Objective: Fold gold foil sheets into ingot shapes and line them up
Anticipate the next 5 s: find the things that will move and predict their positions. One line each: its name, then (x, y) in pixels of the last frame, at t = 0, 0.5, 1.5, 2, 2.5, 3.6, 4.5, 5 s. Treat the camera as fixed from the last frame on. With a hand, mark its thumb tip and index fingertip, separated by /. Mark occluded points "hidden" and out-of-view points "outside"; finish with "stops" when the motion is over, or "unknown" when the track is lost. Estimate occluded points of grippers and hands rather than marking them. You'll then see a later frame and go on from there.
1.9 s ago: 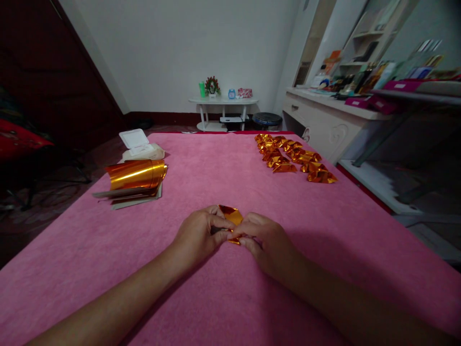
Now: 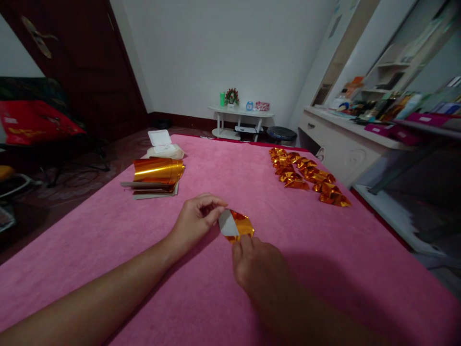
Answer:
folded gold foil sheet: (236, 226) (230, 243) (232, 243) (233, 240) (230, 241) (230, 234) (234, 238) (234, 240)
left hand: (223, 209)/(228, 209) (210, 215)/(229, 216) (221, 249)/(222, 251) (225, 255)/(227, 251) (218, 248)/(224, 245) (222, 236)/(220, 238) (221, 243)/(243, 253) (229, 255)/(242, 259)
right hand: (244, 250)/(238, 256) (251, 236)/(247, 244) (254, 253)/(248, 253) (253, 248)/(243, 248) (248, 243)/(244, 246) (248, 242)/(249, 246) (249, 252)/(242, 247) (247, 247)/(241, 243)

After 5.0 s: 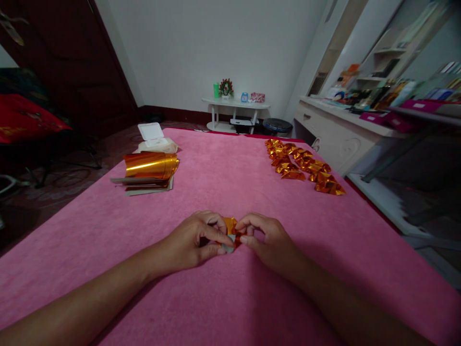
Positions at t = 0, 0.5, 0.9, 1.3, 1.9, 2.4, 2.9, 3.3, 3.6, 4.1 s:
left hand: (227, 247)/(240, 249) (224, 247)/(239, 249) (222, 250)/(238, 255) (224, 250)/(239, 255) (218, 245)/(228, 238) (214, 236)/(221, 237) (214, 224)/(211, 227) (218, 227)/(212, 226) (220, 227)/(224, 227) (222, 232)/(222, 221)
right hand: (245, 238)/(238, 234) (247, 238)/(238, 243) (248, 236)/(236, 241) (247, 235)/(236, 237) (251, 242)/(234, 247) (248, 241)/(240, 242) (244, 226)/(243, 230) stops

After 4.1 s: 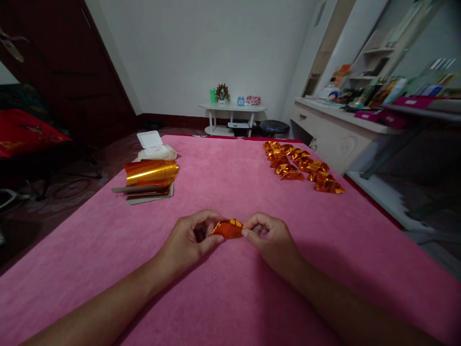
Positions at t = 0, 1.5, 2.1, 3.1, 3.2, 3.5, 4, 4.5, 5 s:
folded gold foil sheet: (228, 229) (227, 223) (230, 218) (239, 224) (238, 225) (237, 225) (236, 224) (235, 226) (235, 228)
left hand: (224, 237)/(223, 226) (224, 243)/(232, 217) (230, 233)/(226, 228) (226, 229)/(232, 232) (227, 229)/(232, 232) (228, 229)/(231, 232) (215, 226)/(228, 232) (209, 235)/(226, 251) (205, 238)/(235, 249)
right hand: (246, 232)/(245, 234) (251, 227)/(236, 225) (246, 219)/(242, 218) (254, 235)/(251, 237) (254, 235)/(248, 236) (245, 236)/(245, 238) (244, 233)/(245, 240) (249, 237)/(244, 239) (250, 243)/(237, 248)

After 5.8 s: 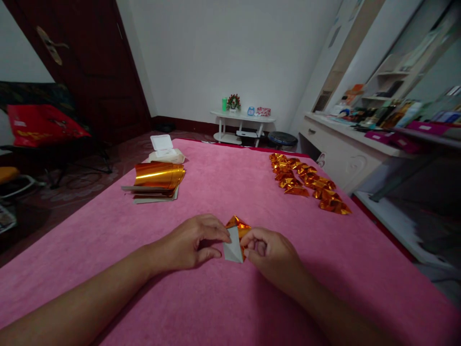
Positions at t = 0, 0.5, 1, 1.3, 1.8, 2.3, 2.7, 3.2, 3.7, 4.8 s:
left hand: (223, 256)/(235, 244) (233, 255)/(237, 256) (233, 249)/(231, 253) (233, 246)/(226, 251) (236, 254)/(238, 257) (238, 248)/(237, 253) (230, 246)/(234, 246) (233, 247)/(235, 244) (233, 247)/(235, 245) (226, 240)/(241, 234)
right hand: (252, 252)/(243, 249) (252, 252)/(245, 249) (249, 253)/(245, 251) (249, 253)/(246, 251) (250, 254)/(246, 252) (251, 255)/(247, 254) (252, 256)/(247, 255) (252, 256)/(248, 255) (249, 254)/(238, 252) (242, 253)/(237, 252)

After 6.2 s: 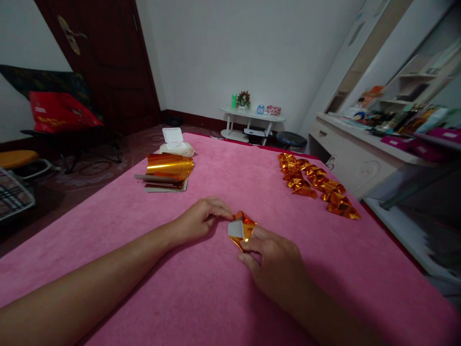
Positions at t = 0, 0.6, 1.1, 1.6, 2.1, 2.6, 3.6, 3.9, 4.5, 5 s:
folded gold foil sheet: (241, 230) (240, 234) (242, 236) (246, 239) (246, 238) (246, 231) (242, 221) (238, 221) (240, 222) (245, 222)
left hand: (219, 216)/(239, 219) (225, 224)/(242, 226) (232, 230)/(235, 234) (235, 247)/(238, 247) (234, 241)/(241, 240) (234, 231)/(233, 236) (240, 224)/(238, 220) (248, 218)/(246, 217) (247, 219)/(241, 217) (248, 218)/(245, 219)
right hand: (246, 252)/(243, 255) (259, 247)/(251, 250) (264, 244)/(254, 249) (267, 245)/(259, 245) (263, 244)/(258, 246) (263, 235)/(262, 242) (252, 223)/(251, 225) (249, 217)/(244, 219) (253, 214)/(252, 226) (253, 215)/(249, 222)

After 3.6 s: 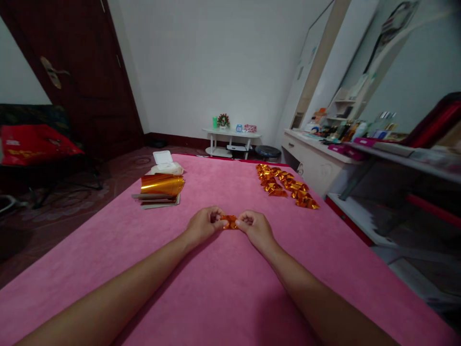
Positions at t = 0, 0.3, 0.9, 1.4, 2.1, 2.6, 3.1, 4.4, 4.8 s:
folded gold foil sheet: (230, 222) (226, 221) (228, 221) (232, 220) (233, 218) (237, 224) (226, 209) (230, 215) (230, 216)
left hand: (229, 224)/(227, 222) (234, 216)/(232, 217) (232, 217)/(229, 217) (233, 216)/(232, 218) (228, 217)/(228, 226) (224, 215)/(224, 225) (215, 207)/(213, 218) (217, 217)/(225, 213) (220, 211)/(218, 211)
right hand: (238, 223)/(238, 225) (234, 216)/(231, 219) (237, 213)/(238, 223) (237, 214)/(235, 221) (236, 214)/(236, 217) (243, 210)/(245, 220) (233, 218)/(237, 206) (243, 216)/(238, 213) (243, 216)/(239, 222)

